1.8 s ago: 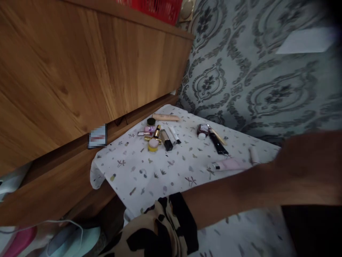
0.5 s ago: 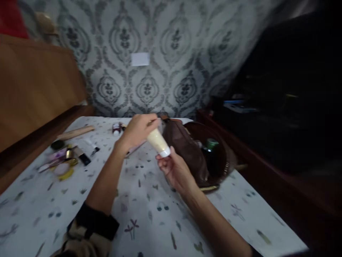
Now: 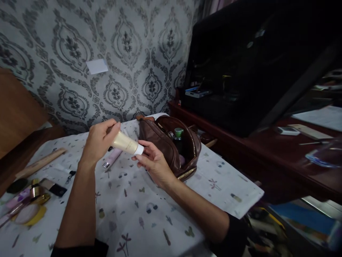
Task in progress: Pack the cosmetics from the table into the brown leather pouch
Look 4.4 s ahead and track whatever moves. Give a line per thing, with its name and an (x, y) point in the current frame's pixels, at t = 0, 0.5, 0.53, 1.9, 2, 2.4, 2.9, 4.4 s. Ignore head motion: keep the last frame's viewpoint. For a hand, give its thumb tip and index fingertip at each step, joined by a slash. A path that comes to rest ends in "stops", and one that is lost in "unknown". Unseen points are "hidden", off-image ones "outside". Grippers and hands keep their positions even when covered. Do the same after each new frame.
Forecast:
cream tube with white cap: (125, 143) (127, 144) (127, 143) (129, 147) (133, 145) (163, 140) (193, 140) (187, 147)
left hand: (119, 125)/(114, 136) (120, 125)/(115, 136) (120, 125)/(115, 136) (126, 128)/(120, 137) (125, 125)/(122, 135) (145, 125)/(147, 127) (176, 152)/(173, 132) (173, 156)/(176, 152)
right hand: (136, 156)/(139, 143) (137, 155)/(140, 148) (138, 154)/(140, 150) (143, 147)/(139, 156) (146, 145)/(141, 152) (172, 138)/(173, 134) (207, 133)/(205, 134) (189, 147)/(186, 145)

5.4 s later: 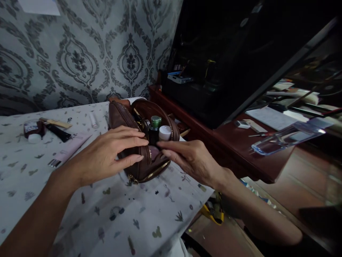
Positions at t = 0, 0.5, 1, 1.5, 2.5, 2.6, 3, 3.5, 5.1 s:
left hand: (143, 155)/(150, 144) (141, 161)/(150, 144) (142, 161)/(151, 143) (140, 162)/(150, 142) (140, 163)/(146, 143) (138, 162)/(145, 143) (134, 159)/(146, 141) (134, 160)/(146, 140) (9, 167)/outside
right hand: (164, 147)/(157, 138) (174, 166)/(167, 166) (166, 160)/(159, 150) (159, 176)/(162, 168) (160, 159)/(155, 163) (167, 161)/(160, 164) (168, 161)/(159, 160) (164, 162)/(153, 147) (74, 206)/(60, 214)

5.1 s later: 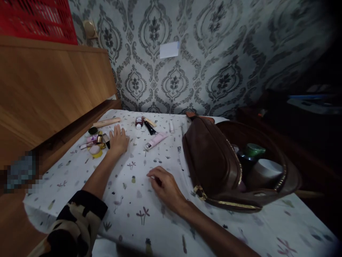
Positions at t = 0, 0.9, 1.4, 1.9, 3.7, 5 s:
yellow jar with pale pink lid: (96, 151) (96, 154) (104, 152) (120, 151) (139, 144) (139, 144)
dark green round jar: (93, 131) (93, 131) (93, 131) (93, 131) (113, 126) (131, 130)
left hand: (128, 137)/(123, 129) (103, 134)/(96, 130) (107, 157)/(104, 149) (119, 159)/(117, 145) (110, 124)/(113, 124) (128, 129)/(131, 126)

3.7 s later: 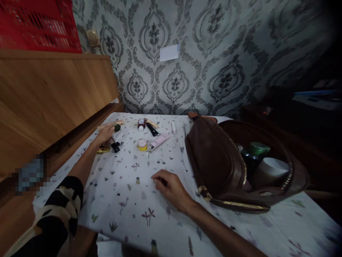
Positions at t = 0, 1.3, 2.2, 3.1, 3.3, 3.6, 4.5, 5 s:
brown leather pouch: (240, 166) (240, 166) (240, 166) (240, 166) (240, 166) (240, 166) (240, 166) (246, 170)
dark green round jar: (117, 128) (134, 132) stops
small pink jar: (97, 141) (97, 141) hidden (113, 126) (128, 134) (129, 137) stops
left hand: (114, 126)/(116, 126) (132, 131)/(134, 127) unknown

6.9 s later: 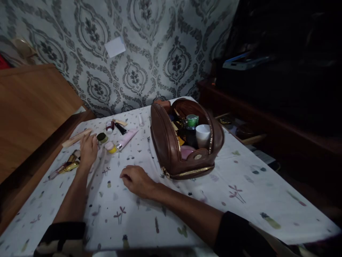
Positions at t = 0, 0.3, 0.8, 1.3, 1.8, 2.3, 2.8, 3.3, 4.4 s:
yellow jar with pale pink lid: (111, 148) (111, 148) (111, 148) (111, 148) (111, 148) (112, 147) (113, 147) (112, 152) (114, 175)
left hand: (95, 138)/(98, 135) (111, 142)/(109, 142) (112, 144)/(112, 141) (109, 131)/(106, 134) (108, 133)/(104, 139) (114, 146)/(113, 141) (116, 150)/(115, 141) (115, 155)/(112, 147) (116, 180)/(111, 168)
right hand: (125, 179)/(119, 180) (125, 179)/(119, 180) (124, 180)/(119, 180) (122, 180)/(119, 179) (123, 179)/(119, 180) (123, 179)/(119, 181) (124, 179)/(120, 180) (123, 179)/(119, 179) (121, 180)/(120, 168)

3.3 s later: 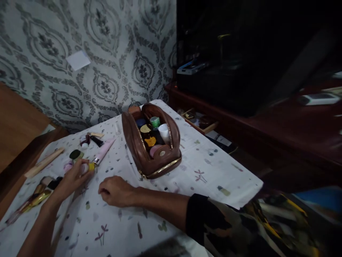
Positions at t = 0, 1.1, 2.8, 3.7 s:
yellow jar with pale pink lid: (88, 168) (92, 192) (105, 124) (136, 124)
left hand: (92, 170)/(88, 163) (94, 196)/(89, 185) (117, 120)/(123, 116) (121, 140)/(126, 129)
right hand: (103, 194)/(98, 195) (99, 196)/(98, 183) (95, 134)/(103, 117) (136, 131)/(133, 120)

